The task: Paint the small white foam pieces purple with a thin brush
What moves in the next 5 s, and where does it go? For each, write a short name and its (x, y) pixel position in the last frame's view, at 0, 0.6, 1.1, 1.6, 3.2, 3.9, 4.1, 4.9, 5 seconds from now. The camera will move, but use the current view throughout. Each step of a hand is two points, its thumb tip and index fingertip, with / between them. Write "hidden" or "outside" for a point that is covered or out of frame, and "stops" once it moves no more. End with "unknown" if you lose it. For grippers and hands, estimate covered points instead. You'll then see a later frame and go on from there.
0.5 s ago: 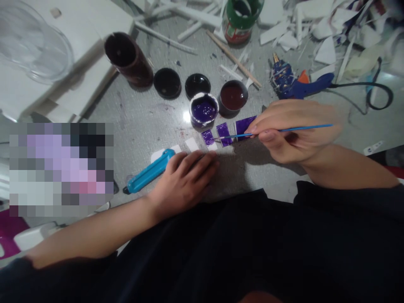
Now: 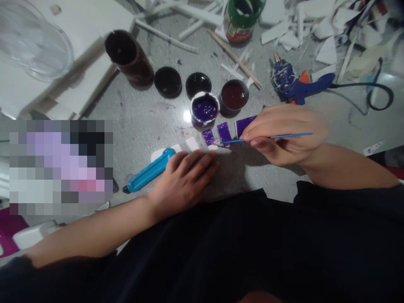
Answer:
thin blue paintbrush: (264, 138) (287, 112) (255, 115) (255, 116) (267, 141) (272, 137) (267, 139) (263, 137) (267, 135)
right hand: (245, 144)/(243, 144) (274, 119)/(258, 113) (251, 126)/(234, 120) (253, 127)/(234, 121) (247, 152)/(240, 148) (258, 143)/(245, 145) (250, 146)/(240, 146) (250, 145)/(239, 144) (251, 141)/(242, 142)

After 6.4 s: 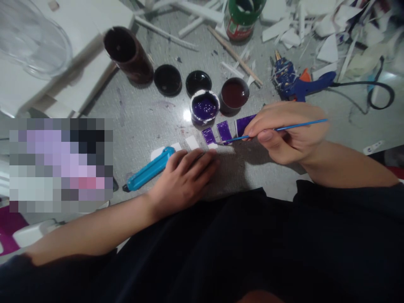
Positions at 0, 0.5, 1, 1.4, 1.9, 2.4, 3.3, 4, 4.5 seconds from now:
thin blue paintbrush: (271, 130) (269, 131) (268, 131) (275, 126) (269, 129) (276, 123) (266, 131) stops

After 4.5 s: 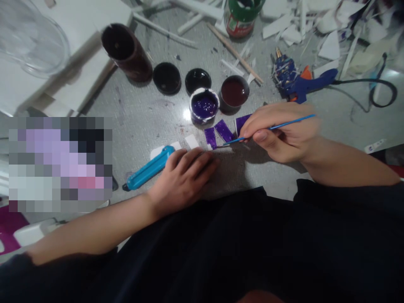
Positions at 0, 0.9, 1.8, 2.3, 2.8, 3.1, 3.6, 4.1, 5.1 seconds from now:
thin blue paintbrush: (265, 130) (275, 126) (271, 125) (264, 131) (262, 132) (267, 128) stops
right hand: (250, 137)/(241, 140) (260, 131)/(246, 133) (256, 131)/(242, 133) (250, 138)/(240, 140) (247, 138)/(240, 140) (251, 133)/(241, 137) stops

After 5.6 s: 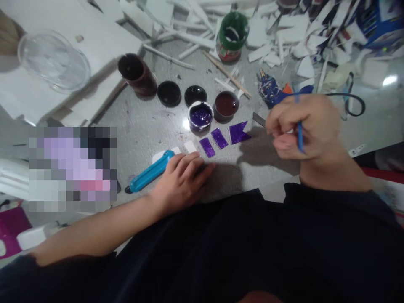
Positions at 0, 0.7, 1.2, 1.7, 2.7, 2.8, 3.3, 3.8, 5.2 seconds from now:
thin blue paintbrush: (254, 124) (254, 113) (279, 94) (279, 128) (243, 126) (246, 125) (277, 116) (258, 126) (247, 126)
notched purple foam piece: (239, 133) (239, 132) (251, 126) (244, 129) stops
small white foam rectangle: (190, 147) (190, 147) (190, 147) (190, 147) (190, 147) (190, 147) (190, 147) (204, 144) (204, 143)

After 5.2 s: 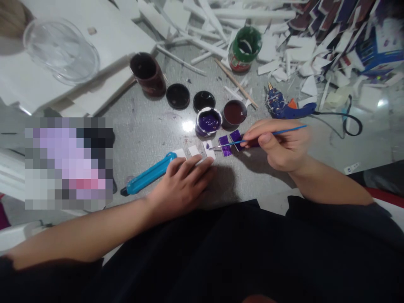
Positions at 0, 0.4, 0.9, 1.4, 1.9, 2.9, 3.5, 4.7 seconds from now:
right hand: (252, 139)/(240, 141) (251, 140)/(240, 142) (248, 141)/(238, 143) (244, 146)/(235, 145) (242, 147)/(235, 146) (241, 146)/(232, 146) (242, 148)/(231, 146) (243, 145)/(234, 143)

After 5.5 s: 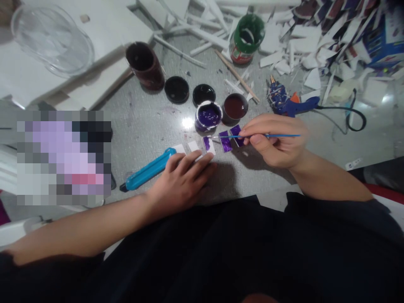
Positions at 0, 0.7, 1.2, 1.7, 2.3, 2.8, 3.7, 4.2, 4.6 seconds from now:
thin blue paintbrush: (254, 136) (254, 138) (253, 139) (253, 138) (254, 138) (253, 139) (246, 143) stops
right hand: (245, 139)/(235, 139) (242, 144)/(232, 144) (243, 143)/(234, 144) (242, 141)/(233, 143) (243, 143)/(234, 143) (242, 143)/(234, 144) (237, 148)/(229, 145) stops

